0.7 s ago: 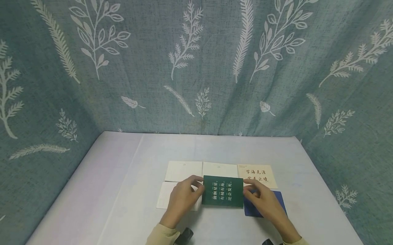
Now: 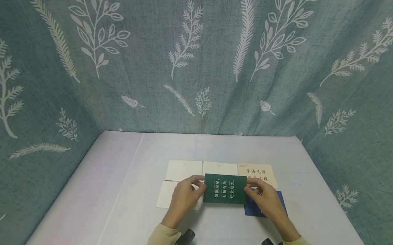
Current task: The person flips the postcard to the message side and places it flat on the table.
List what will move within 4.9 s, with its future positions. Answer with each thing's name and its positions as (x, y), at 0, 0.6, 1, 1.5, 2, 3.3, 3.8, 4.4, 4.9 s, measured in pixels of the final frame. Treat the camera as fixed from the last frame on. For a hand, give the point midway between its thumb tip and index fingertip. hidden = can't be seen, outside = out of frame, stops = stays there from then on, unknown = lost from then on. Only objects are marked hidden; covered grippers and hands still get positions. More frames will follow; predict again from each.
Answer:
green postcard with white back: (225, 189) (225, 185) (226, 184) (225, 184) (225, 183) (224, 185) (222, 189) (221, 196) (221, 198)
left hand: (199, 181) (200, 180) (202, 180) (202, 182) (200, 182) (199, 181) (198, 186) (197, 193) (197, 193)
right hand: (240, 183) (240, 183) (240, 182) (239, 182) (241, 182) (238, 184) (236, 189) (235, 195) (235, 197)

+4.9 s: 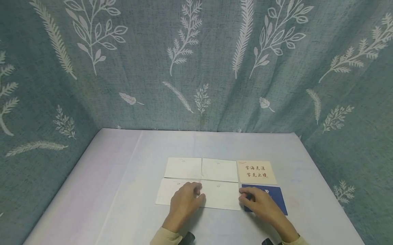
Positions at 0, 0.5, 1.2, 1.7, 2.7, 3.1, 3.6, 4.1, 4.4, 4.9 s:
left hand: (197, 191) (196, 190) (204, 185) (220, 190) (235, 197) (236, 200) (238, 201) (240, 194) (242, 189) (244, 190)
right hand: (234, 194) (237, 190) (251, 187) (270, 190) (277, 196) stops

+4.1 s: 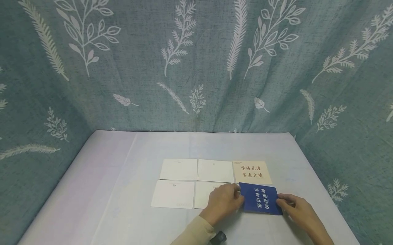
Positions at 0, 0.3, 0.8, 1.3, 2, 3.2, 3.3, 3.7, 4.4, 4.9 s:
left hand: (235, 194) (238, 190) (240, 191) (240, 193) (234, 191) (232, 186) stops

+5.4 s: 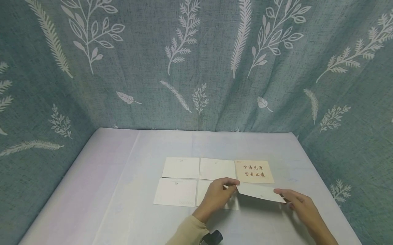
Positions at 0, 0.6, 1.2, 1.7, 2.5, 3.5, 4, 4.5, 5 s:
left hand: (232, 184) (233, 183) (231, 186) (234, 188) (237, 192) (234, 190) (229, 180) (231, 171) (234, 167)
right hand: (272, 189) (269, 189) (268, 189) (270, 191) (272, 195) (274, 195) (276, 190) (270, 179) (264, 169)

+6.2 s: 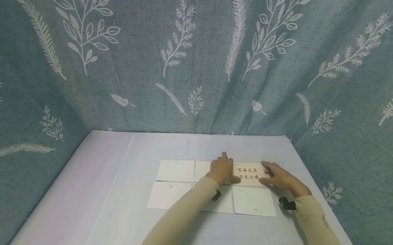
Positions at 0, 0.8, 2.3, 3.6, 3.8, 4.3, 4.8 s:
left hand: (229, 173) (229, 164) (224, 170) (223, 173) (224, 173) (226, 173) (229, 171)
right hand: (255, 171) (258, 170) (262, 175) (262, 175) (261, 175) (261, 173) (259, 172)

